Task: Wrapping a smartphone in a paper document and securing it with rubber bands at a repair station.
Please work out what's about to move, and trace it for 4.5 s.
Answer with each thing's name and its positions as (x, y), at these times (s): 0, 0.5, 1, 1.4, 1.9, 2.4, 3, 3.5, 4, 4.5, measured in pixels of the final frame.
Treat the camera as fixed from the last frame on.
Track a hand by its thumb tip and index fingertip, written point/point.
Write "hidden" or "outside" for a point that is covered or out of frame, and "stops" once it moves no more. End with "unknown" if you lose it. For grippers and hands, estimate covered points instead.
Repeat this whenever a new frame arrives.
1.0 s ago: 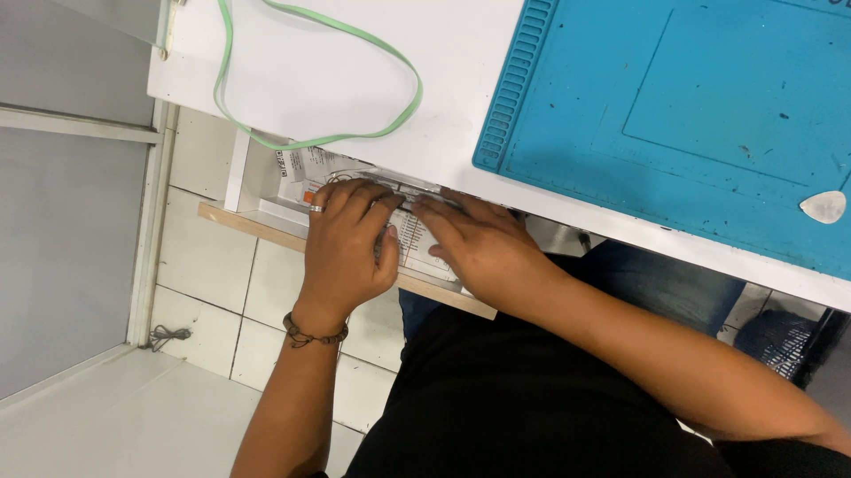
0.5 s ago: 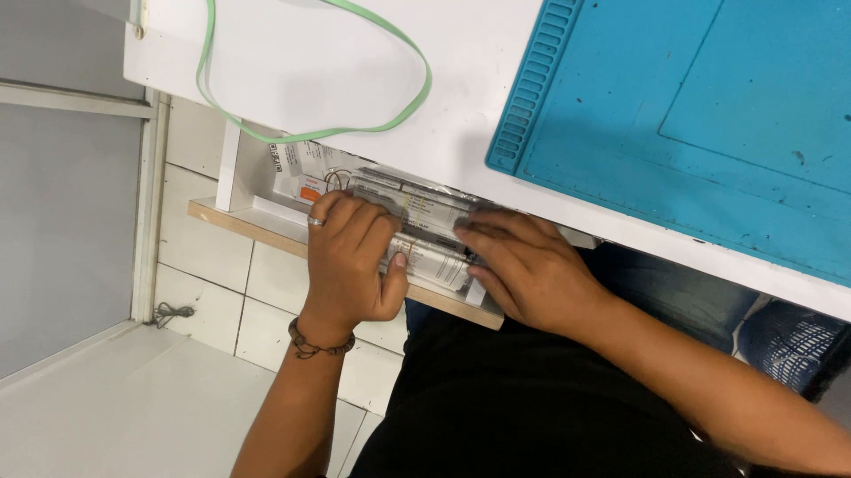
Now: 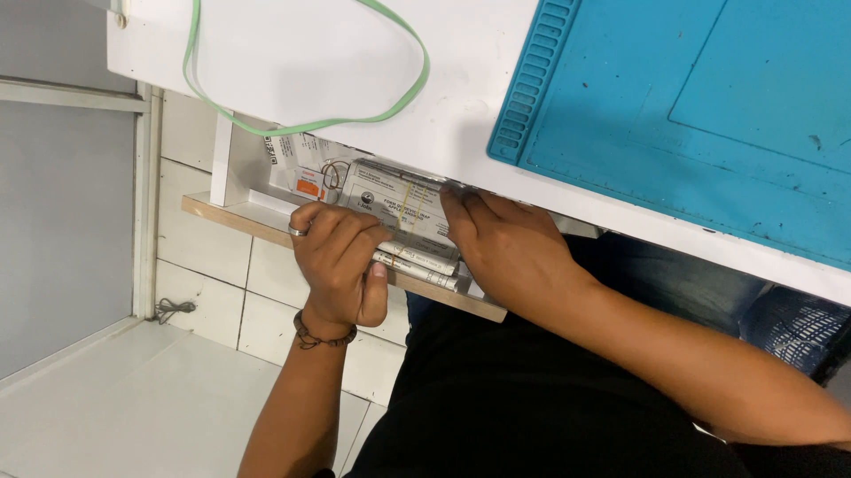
paper-wrapped phone with thick brown band: hidden hidden hidden (406, 178) (406, 178) (406, 178) (406, 178) (396, 194) (399, 192) (398, 186)
paper-wrapped phone with yellow band: (402, 203) (397, 207) (398, 206) (396, 206) (396, 205) (392, 209) (400, 221) (393, 236) stops
right hand: (457, 228)/(449, 196) (447, 239)/(447, 195) (447, 240)/(446, 198) (443, 238)/(445, 198) (447, 230)/(444, 192) (443, 238)/(432, 187) (485, 231)/(448, 191) (465, 212)/(441, 179) stops

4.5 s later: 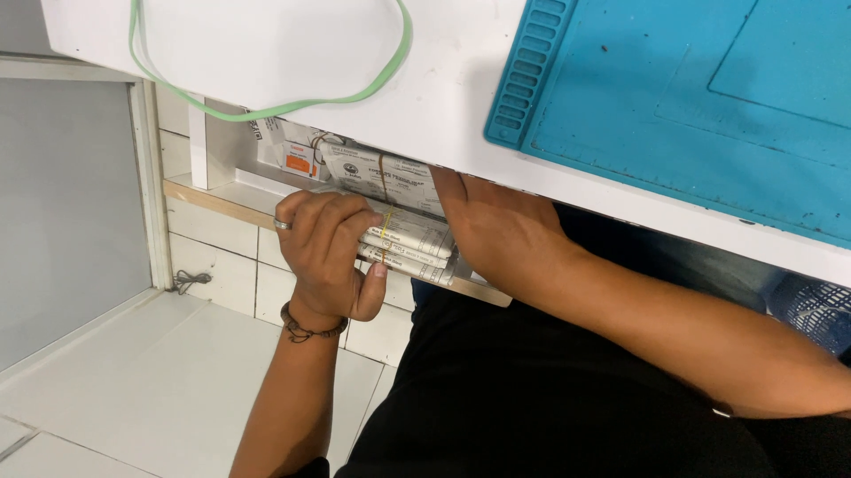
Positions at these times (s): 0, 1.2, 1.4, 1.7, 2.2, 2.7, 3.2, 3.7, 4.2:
white drawer with wooden front: (338, 218) (338, 218) (338, 218) (338, 218) (349, 200) (362, 185) hidden hidden hidden
paper-wrapped phone with thick brown band: (383, 179) (378, 192) (374, 202) (362, 244) outside outside hidden hidden outside
paper-wrapped phone with printed table: (384, 259) (383, 262) (383, 261) (393, 253) (413, 200) hidden hidden hidden hidden
left hand: (382, 262)/(381, 221) (379, 263)/(381, 221) (379, 268)/(384, 219) (399, 254)/(381, 218) (437, 196)/(405, 142) (385, 205)/(364, 169) unknown
right hand: (466, 205)/(436, 166) (456, 217)/(434, 185) (443, 226)/(434, 199) (458, 245)/(439, 218) outside outside unknown

